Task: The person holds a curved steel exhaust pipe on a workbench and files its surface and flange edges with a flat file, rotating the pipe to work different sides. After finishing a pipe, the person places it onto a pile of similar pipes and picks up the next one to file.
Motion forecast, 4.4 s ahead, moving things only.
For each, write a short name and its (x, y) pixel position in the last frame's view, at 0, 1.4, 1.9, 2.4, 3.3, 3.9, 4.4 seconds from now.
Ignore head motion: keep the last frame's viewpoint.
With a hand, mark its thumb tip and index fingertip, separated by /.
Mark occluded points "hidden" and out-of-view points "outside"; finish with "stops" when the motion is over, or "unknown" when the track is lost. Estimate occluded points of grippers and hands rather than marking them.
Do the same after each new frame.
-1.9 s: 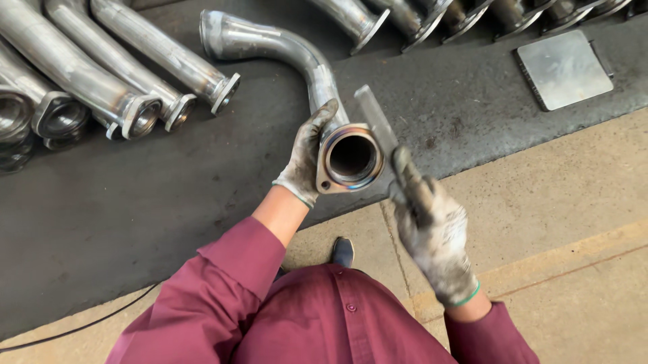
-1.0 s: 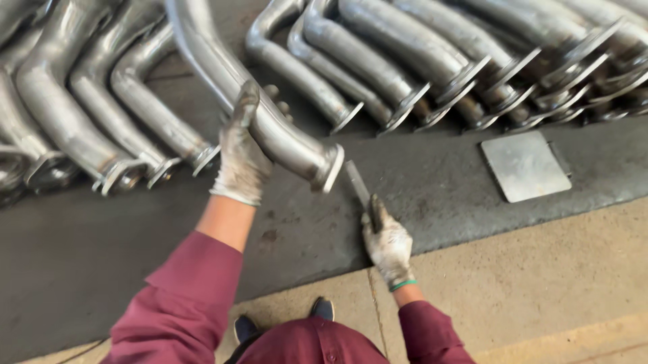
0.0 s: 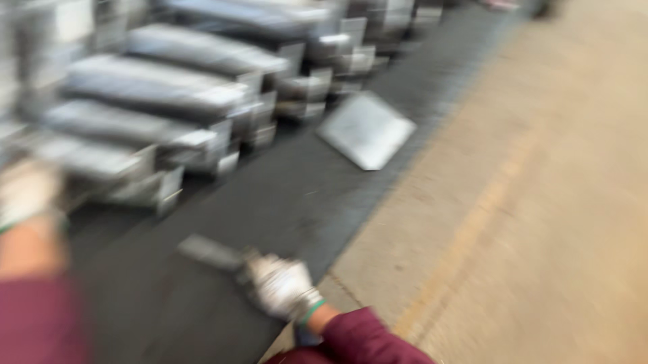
flat metal file: (223, 257) (228, 260) (221, 264) outside outside (287, 271) (306, 295)
left hand: (39, 150)/(32, 155) outside unknown
right hand: (252, 286)/(252, 253) (244, 282)/(250, 258) (240, 285)/(245, 260) outside outside (297, 300)/(295, 276) (317, 341)/(310, 312)

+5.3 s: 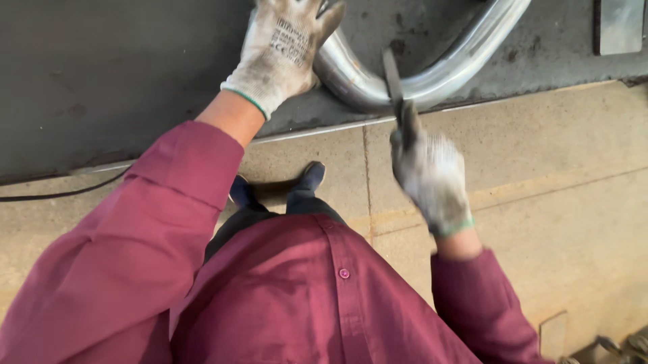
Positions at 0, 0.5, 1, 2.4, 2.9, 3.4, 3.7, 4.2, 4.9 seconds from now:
flat metal file: (396, 93) (401, 79) (380, 111) (365, 107) (424, 81) (503, 47) (521, 0) (521, 27) outside
curved steel exhaust pipe: (420, 91) (430, 88) (433, 87) (427, 93) (415, 97) (416, 92) (420, 92) (404, 79) outside
left hand: (315, 73)/outside (313, 72)/outside (320, 81)/(346, 1) (311, 79)/(339, 2) (316, 84)/outside (309, 87)/outside (401, 127)/(405, 63) (401, 135)/(382, 65) (458, 7)/outside
right hand: (396, 127)/(415, 88) (393, 138)/(407, 103) (386, 156)/(398, 114) (360, 142)/(382, 98) (411, 140)/(426, 112) (495, 100)/(523, 74) (517, 54)/(531, 9) (500, 76)/(511, 46) (491, 47)/(483, 35)

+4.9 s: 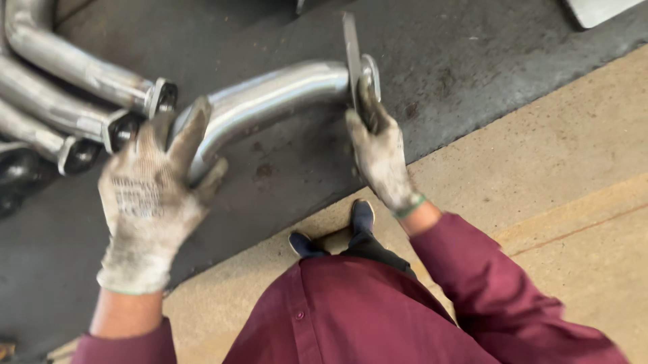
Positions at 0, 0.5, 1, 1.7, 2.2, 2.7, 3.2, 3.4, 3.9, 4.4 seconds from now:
flat metal file: (355, 66) (352, 105) (362, 81) (242, 111) (159, 66) (166, 123) (115, 97) (145, 137) (104, 106) (95, 116)
curved steel exhaust pipe: (228, 109) (237, 117) (237, 109) (192, 69) (161, 70) (148, 69) (147, 75) (151, 70) (148, 70) (149, 65)
left hand: (222, 167)/(199, 104) (226, 172)/(201, 112) (219, 162)/(195, 97) (182, 134)/(110, 79) (171, 145)/(111, 107) (167, 136)/(103, 99) (163, 137)/(106, 103) (169, 142)/(106, 104) (163, 136)/(109, 104) (165, 129)/(118, 103)
right hand: (347, 132)/(354, 110) (354, 146)/(362, 96) (343, 146)/(357, 110) (258, 155)/(244, 112) (211, 152)/(178, 119) (206, 148)/(169, 116) (179, 149)/(140, 113) (188, 155)/(141, 121) (165, 149)/(122, 117) (161, 153)/(95, 122)

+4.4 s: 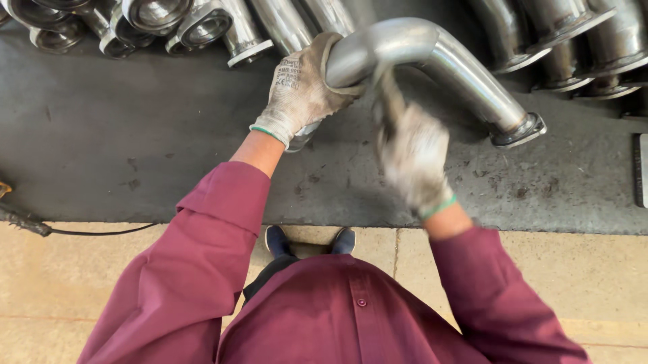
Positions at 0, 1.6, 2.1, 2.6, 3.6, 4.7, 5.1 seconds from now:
flat metal file: (375, 56) (436, 142) (431, 138) (415, 166) (497, 280) (526, 198) (528, 203)
curved steel exhaust pipe: (400, 40) (343, 147) (369, 106) (393, 66) (440, 58) (467, 92) (470, 98)
left hand: (360, 92)/(337, 45) (268, 155)/(260, 123) unknown
right hand: (379, 114)/(385, 63) (439, 181)/(451, 152) (429, 189)/(441, 158) (413, 196)/(427, 167) (469, 307)/(482, 292) (489, 264)/(495, 249) (495, 260)/(526, 240)

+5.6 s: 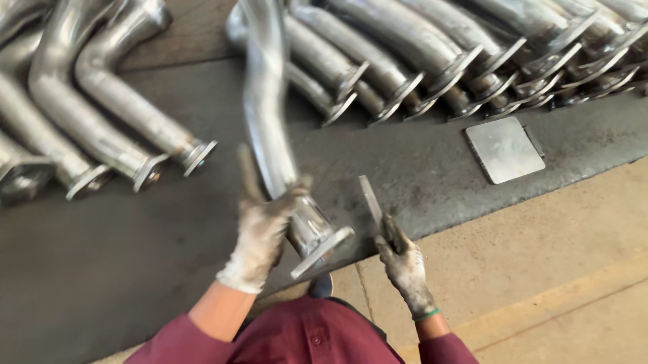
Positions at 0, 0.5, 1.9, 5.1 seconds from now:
flat metal file: (374, 207) (352, 192) (381, 181) (362, 190)
curved steel exhaust pipe: (265, 111) outside (322, 13) hidden
left hand: (297, 184)/(251, 145) outside (181, 180)/(165, 126) unknown
right hand: (377, 236)/(387, 213) (363, 220)/(368, 195) (380, 206)/(395, 190) (362, 216)/(368, 202)

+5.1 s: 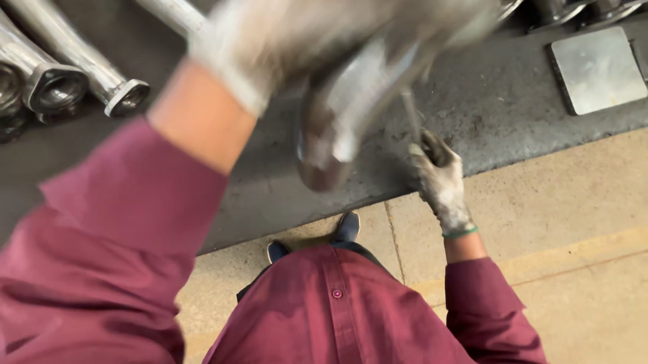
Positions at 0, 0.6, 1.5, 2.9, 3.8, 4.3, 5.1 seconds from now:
flat metal file: (413, 119) (509, 109) (304, 236) (346, 181) (341, 215) (356, 173) (347, 184)
curved steel exhaust pipe: hidden (362, 184) (351, 193) (337, 196) (336, 193) (351, 183) (353, 186)
right hand: (411, 148)/(418, 134) (488, 134)/(471, 119) (318, 273)/(320, 244) (346, 230)/(360, 212) (349, 243)/(351, 206) (370, 233)/(368, 203) (356, 224)/(356, 203)

